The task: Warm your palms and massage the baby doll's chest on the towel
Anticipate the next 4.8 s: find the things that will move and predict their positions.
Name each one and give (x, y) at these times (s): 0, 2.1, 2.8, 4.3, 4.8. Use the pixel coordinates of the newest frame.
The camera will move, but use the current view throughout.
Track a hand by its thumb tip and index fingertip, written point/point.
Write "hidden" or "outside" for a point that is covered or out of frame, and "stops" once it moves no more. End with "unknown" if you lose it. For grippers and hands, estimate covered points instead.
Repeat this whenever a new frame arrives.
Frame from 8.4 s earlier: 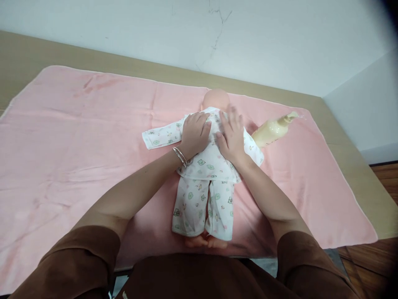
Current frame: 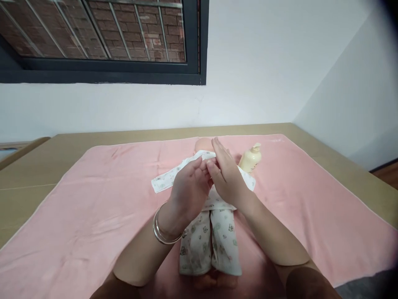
left hand: (205, 157)/(225, 155) (191, 181)/(208, 157) (197, 152)/(200, 147) (194, 158)/(201, 157) (196, 161)/(201, 157)

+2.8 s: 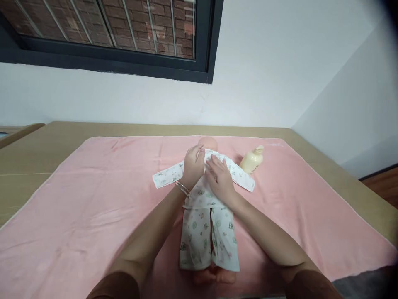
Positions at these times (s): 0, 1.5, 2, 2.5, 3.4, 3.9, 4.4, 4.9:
left hand: (202, 150)/(204, 146) (197, 156)/(204, 156) (199, 159)/(203, 155) (203, 162)/(203, 154) stops
right hand: (206, 171)/(203, 163) (206, 169)/(209, 156) (213, 162)/(215, 154) (213, 162)/(212, 156) stops

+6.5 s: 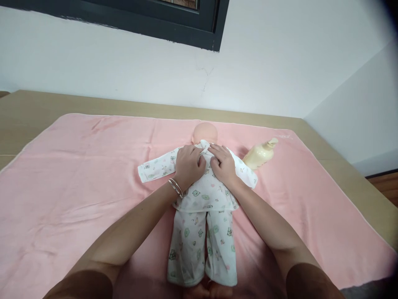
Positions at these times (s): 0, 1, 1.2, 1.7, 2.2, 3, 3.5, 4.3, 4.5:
right hand: (214, 158)/(206, 149) (215, 157)/(208, 145) (214, 157)/(207, 148) (215, 156)/(209, 145) (215, 157)/(210, 145) (216, 157)/(215, 148) (216, 157)/(212, 146) (216, 157)/(209, 146) (216, 158)/(210, 152)

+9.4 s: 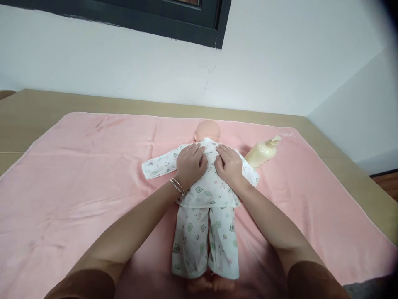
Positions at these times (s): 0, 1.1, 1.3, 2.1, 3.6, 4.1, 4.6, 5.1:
left hand: (205, 155)/(207, 148) (203, 155)/(204, 146) (203, 154)/(203, 145) (205, 155)/(205, 145) (203, 153)/(205, 145) (203, 152)/(205, 144) (203, 149)/(205, 143) (230, 155)/(234, 151)
right hand: (218, 156)/(213, 148) (220, 155)/(215, 148) (219, 156)/(214, 148) (217, 156)/(213, 147) (212, 159)/(208, 146) (210, 159)/(207, 147) (213, 172)/(211, 154) (267, 202)/(252, 165)

